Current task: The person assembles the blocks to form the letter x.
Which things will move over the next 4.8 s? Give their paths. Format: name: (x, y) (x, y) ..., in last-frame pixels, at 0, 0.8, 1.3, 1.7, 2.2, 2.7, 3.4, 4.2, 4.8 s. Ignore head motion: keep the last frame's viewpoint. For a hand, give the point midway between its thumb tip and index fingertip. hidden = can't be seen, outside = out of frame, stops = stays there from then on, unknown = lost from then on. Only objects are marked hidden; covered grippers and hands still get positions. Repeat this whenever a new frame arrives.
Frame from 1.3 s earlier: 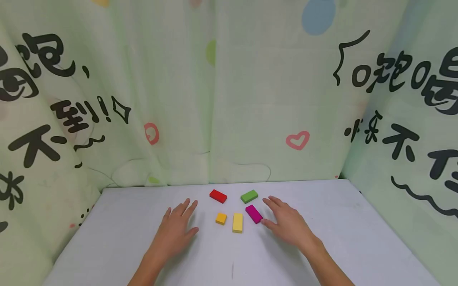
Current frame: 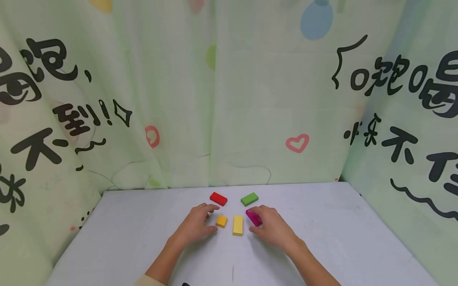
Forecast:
small orange-yellow square block: (222, 222) (222, 222) (222, 222) (222, 221) (220, 221) (220, 225) (223, 239) (230, 251) (235, 258)
left hand: (225, 217) (233, 220) (234, 221) (233, 221) (233, 221) (233, 226) (235, 240) (241, 253) (246, 259)
right hand: (254, 220) (252, 220) (250, 220) (248, 220) (246, 220) (244, 223) (242, 225) stops

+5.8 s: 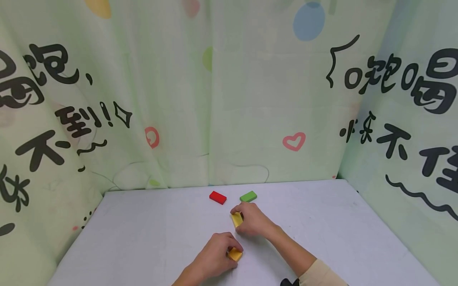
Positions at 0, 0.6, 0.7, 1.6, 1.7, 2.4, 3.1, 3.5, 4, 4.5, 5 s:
long yellow block: (237, 220) (238, 221) (238, 221) (240, 223) (241, 223) (245, 228) (250, 238) (252, 242) (254, 252) (253, 264) (250, 270)
left hand: (247, 256) (247, 256) (246, 256) (238, 262) (238, 264) (238, 272) (240, 277) (241, 276) (239, 274) stops
right hand: (240, 221) (240, 221) (241, 221) (243, 222) (244, 223) (247, 228) (252, 238) (254, 242) (255, 251) (256, 265) (252, 270)

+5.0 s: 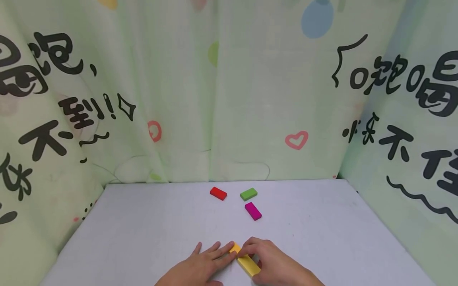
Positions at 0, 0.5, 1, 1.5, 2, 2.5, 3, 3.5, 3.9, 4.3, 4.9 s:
right hand: (251, 266) (251, 264) (249, 262) (249, 261) (250, 262) (249, 261) (249, 262) (248, 262) (248, 262) (248, 261) (248, 256)

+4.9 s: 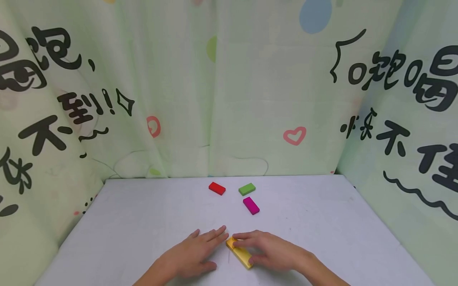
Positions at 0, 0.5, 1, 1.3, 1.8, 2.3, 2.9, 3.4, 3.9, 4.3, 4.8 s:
left hand: (229, 249) (227, 241) (227, 234) (228, 231) (233, 216) (240, 202) (246, 193) (248, 190) (252, 187) (255, 187) (257, 188)

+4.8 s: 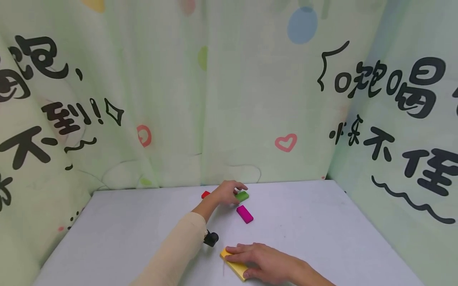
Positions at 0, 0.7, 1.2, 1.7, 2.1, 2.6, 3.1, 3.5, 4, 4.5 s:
green block: (242, 196) (242, 197) (241, 197) (239, 197) (234, 198) (226, 204) (221, 218) (216, 228) (210, 240) (207, 252)
left hand: (250, 195) (249, 197) (248, 196) (246, 197) (242, 198) (234, 205) (230, 218) (225, 227) (220, 240) (218, 251)

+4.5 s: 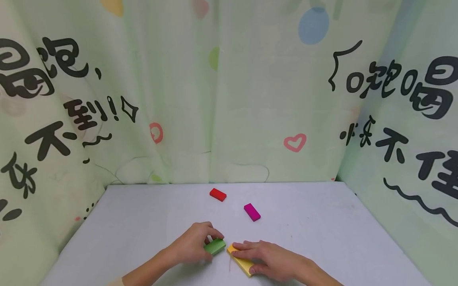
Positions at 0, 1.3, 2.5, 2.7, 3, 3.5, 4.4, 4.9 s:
green block: (215, 247) (219, 260) (221, 261) stops
left hand: (226, 247) (230, 261) stops

